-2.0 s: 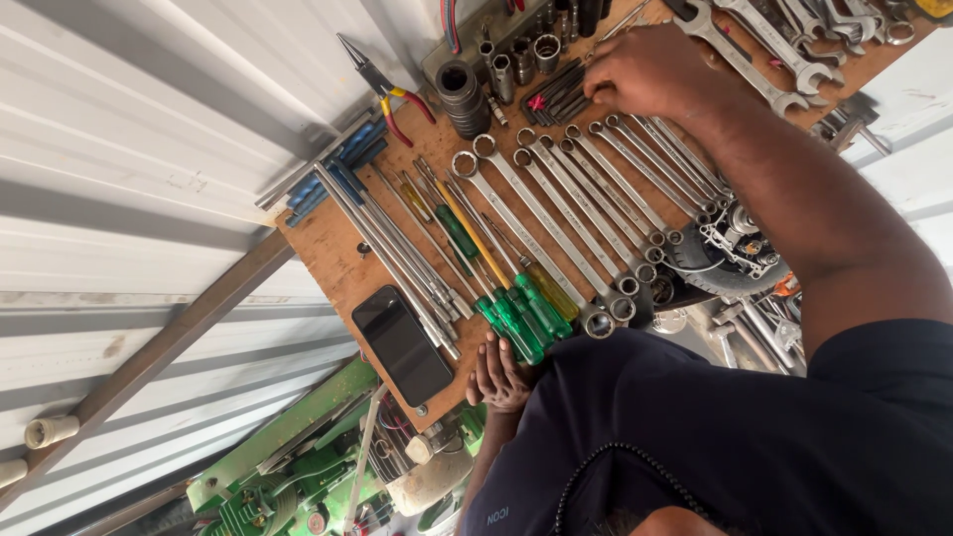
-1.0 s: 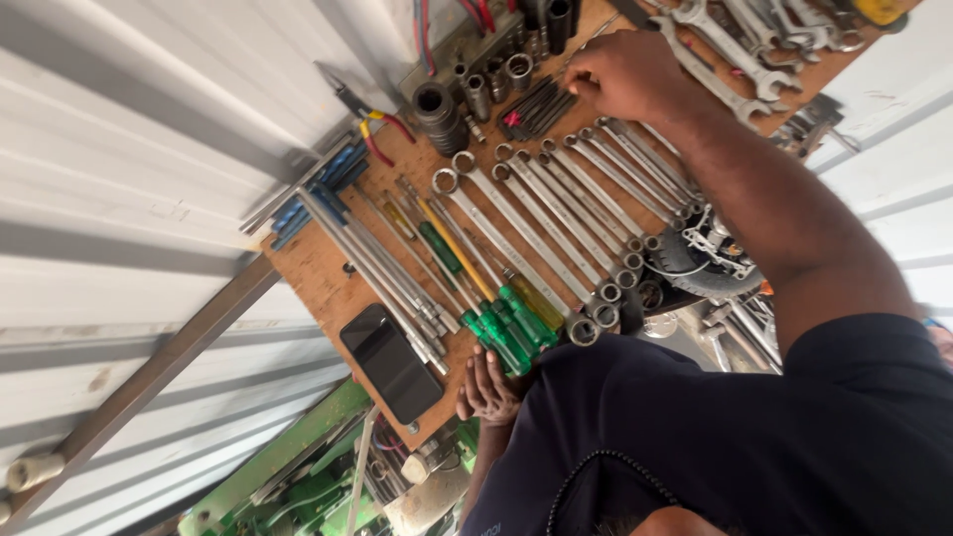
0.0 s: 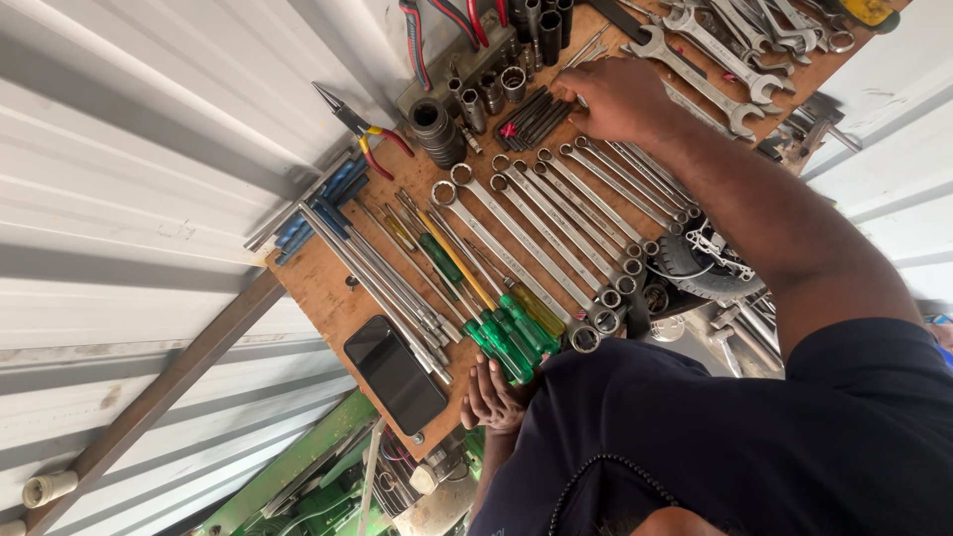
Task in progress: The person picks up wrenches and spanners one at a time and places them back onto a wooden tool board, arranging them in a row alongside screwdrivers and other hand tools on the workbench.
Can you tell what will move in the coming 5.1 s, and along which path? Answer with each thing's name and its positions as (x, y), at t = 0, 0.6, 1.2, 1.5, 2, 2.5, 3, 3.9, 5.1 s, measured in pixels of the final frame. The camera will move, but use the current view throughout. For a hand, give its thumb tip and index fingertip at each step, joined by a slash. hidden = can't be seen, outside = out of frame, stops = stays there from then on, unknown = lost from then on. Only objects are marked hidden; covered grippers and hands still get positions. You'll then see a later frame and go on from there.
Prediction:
thin metal hex key: (557, 86) (564, 69) (572, 64) (566, 66) (567, 58) (561, 64) (552, 64) (562, 49) (562, 49)
left hand: (545, 359)/(487, 360) (540, 360)/(486, 359) (542, 358)/(486, 360) (540, 360)/(487, 360) (521, 374)/(487, 359) (543, 359)/(490, 357) (541, 358)/(489, 355) (536, 360)/(488, 353) (518, 351)/(478, 356)
right hand: (574, 117)/(557, 90) (586, 65)/(576, 57) (597, 46)/(590, 47) (579, 49)/(569, 45) (587, 58)/(579, 49) (573, 67)/(573, 55) (567, 62)/(562, 51) (594, 41)/(575, 29) (660, 116)/(665, 104)

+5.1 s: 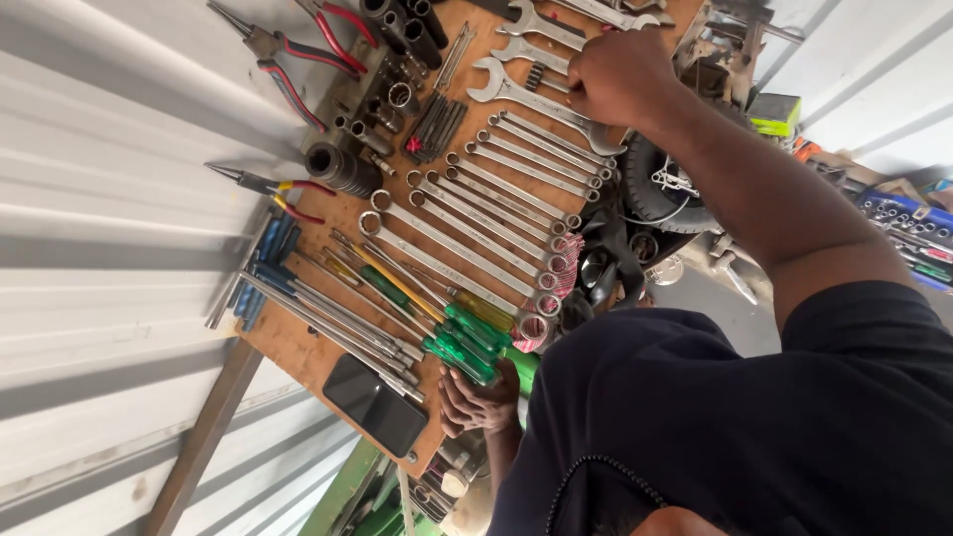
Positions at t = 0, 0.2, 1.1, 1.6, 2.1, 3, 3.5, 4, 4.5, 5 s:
large silver ring spanner: hidden hidden hidden hidden hidden outside outside outside (632, 137) (579, 295)
bunch of small dark screwdriver bits: (539, 77) (539, 77) (563, 86) (509, 5) (491, 15) hidden hidden hidden hidden hidden
left hand: (491, 357)/(449, 370) (492, 356)/(452, 369) (492, 354)/(454, 372) (497, 357)/(458, 370) (509, 356)/(464, 365) (492, 364)/(451, 372) (488, 355)/(441, 370) (516, 372)/(452, 385) (535, 408)/(480, 413) (689, 390)/(677, 374)
right hand: (579, 100)/(581, 88) (594, 89)/(597, 81) (587, 108)/(595, 87) (512, 37)/(515, 21) (496, 26)/(501, 11) outside outside outside (669, 202)/(642, 209) (589, 304)/(564, 294)

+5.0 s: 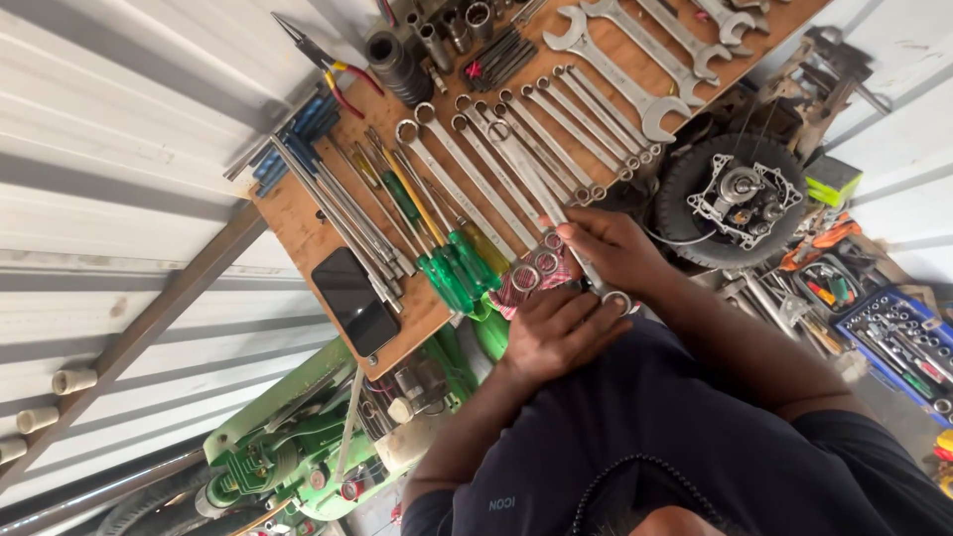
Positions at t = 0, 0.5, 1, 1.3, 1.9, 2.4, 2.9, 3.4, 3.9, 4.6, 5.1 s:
large silver ring spanner: (554, 213) (491, 207) (481, 219) (475, 213) (493, 195) (503, 182) stops
medium silver ring spanner: (502, 177) (502, 177) (502, 177) (493, 171) (624, 192) (637, 210) (616, 210) (576, 187) (553, 187) (551, 188) (545, 183)
left hand: (627, 326)/(619, 303) (559, 312)/(545, 310) (522, 299)/(509, 301) (519, 290)/(505, 292) (546, 275)/(533, 270) (574, 249)/(555, 244) (592, 240)/(563, 213) (623, 268)/(603, 245) (616, 263)/(603, 256) (606, 264)/(605, 255) (614, 253)/(603, 245)
right hand: (562, 231)/(542, 220) (509, 228)/(505, 229) (502, 203)/(521, 197) (504, 206)/(524, 195) (621, 212)/(640, 213) (645, 228)/(650, 233) (627, 224)/(631, 227) (582, 200)/(586, 197) (562, 196)/(568, 199) (541, 155)/(540, 141) (534, 155)/(548, 143)

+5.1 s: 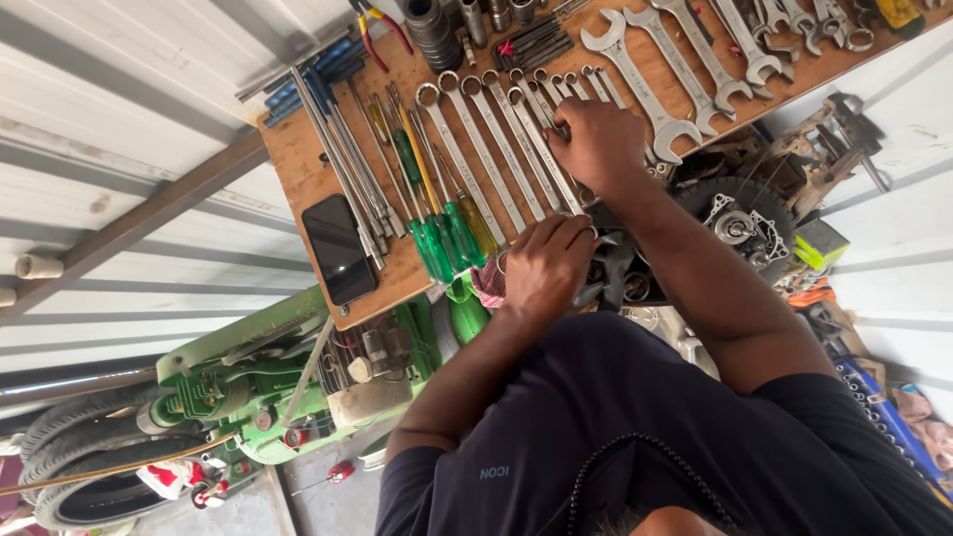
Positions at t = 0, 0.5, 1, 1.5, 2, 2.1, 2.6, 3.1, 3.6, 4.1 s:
left hand: (598, 242)/(589, 231) (602, 245)/(593, 233) (594, 230)/(588, 221) (602, 229)/(587, 204) (604, 222)/(595, 202) (606, 221)/(598, 204) (613, 225)/(604, 197) (610, 207)/(597, 183) (609, 204)/(601, 180) (608, 219)/(601, 175)
right hand: (545, 133)/(561, 124) (551, 139)/(564, 117) (558, 144)/(564, 118) (572, 139)/(583, 134) (576, 145)/(585, 127) (577, 146)/(586, 132) (617, 208)/(610, 176) (615, 212)/(609, 178) (618, 203)/(615, 175) (624, 199)/(624, 170)

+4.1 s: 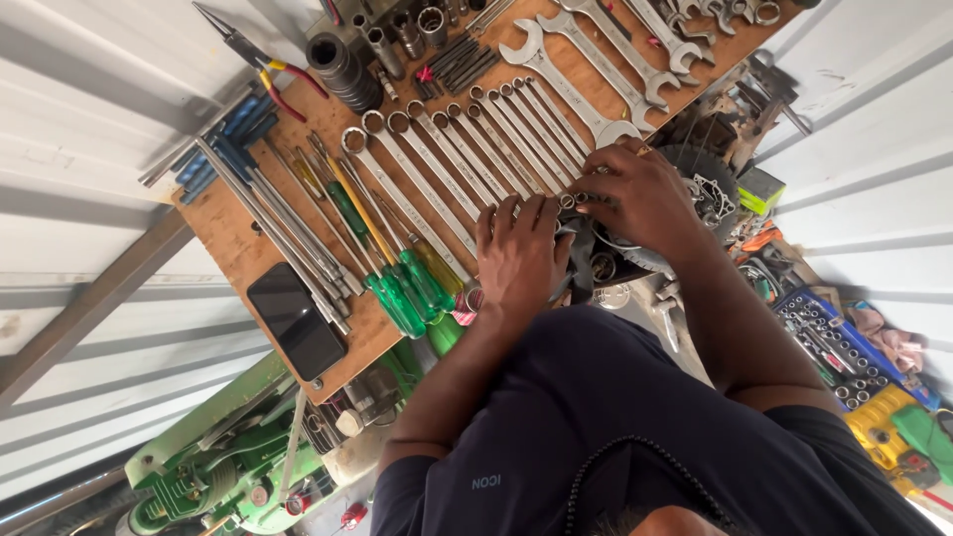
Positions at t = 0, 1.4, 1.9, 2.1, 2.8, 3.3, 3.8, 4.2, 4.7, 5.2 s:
left hand: (569, 238)/(552, 197) (583, 243)/(560, 189) (585, 247)/(560, 189) (585, 247)/(559, 190) (586, 250)/(560, 191) (586, 250)/(561, 192) (559, 256)/(535, 207) (553, 249)/(534, 217) (557, 245)/(535, 220) (553, 250)/(533, 230)
right hand: (581, 215)/(573, 187) (597, 193)/(596, 170) (612, 186)/(606, 169) (609, 184)/(604, 167) (613, 178)/(608, 155) (608, 184)/(600, 166) (575, 216)/(577, 181) (555, 225)/(545, 202) stops

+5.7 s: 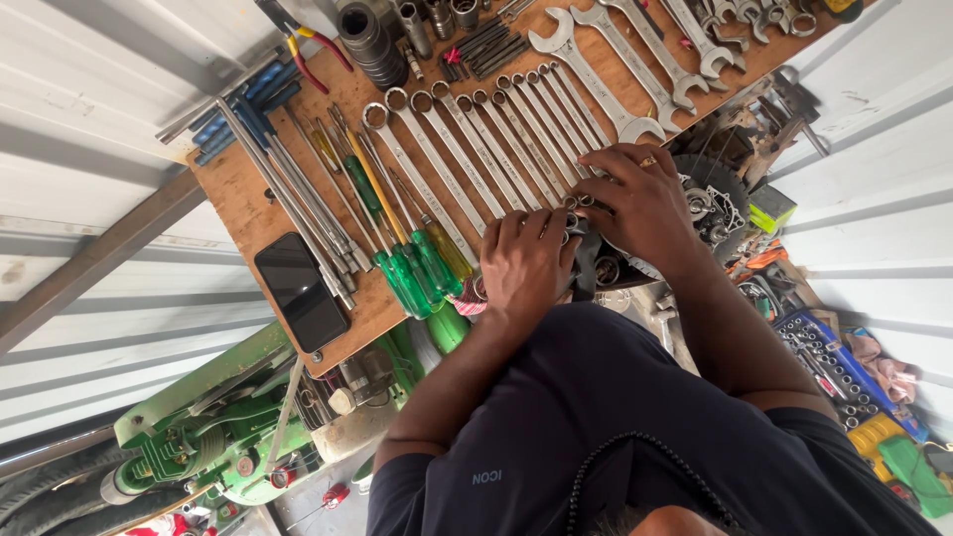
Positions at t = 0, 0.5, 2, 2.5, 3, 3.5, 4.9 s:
left hand: (576, 241)/(560, 210) (576, 237)/(562, 213) (577, 232)/(563, 220) (579, 231)/(564, 219) (605, 265)/(607, 256) (606, 282)/(593, 286) (513, 233)/(561, 238)
right hand: (580, 220)/(577, 192) (574, 220)/(567, 198) (573, 217)/(564, 198) (574, 214)/(564, 191) (635, 160)/(635, 141) outside (599, 247)/(577, 212)

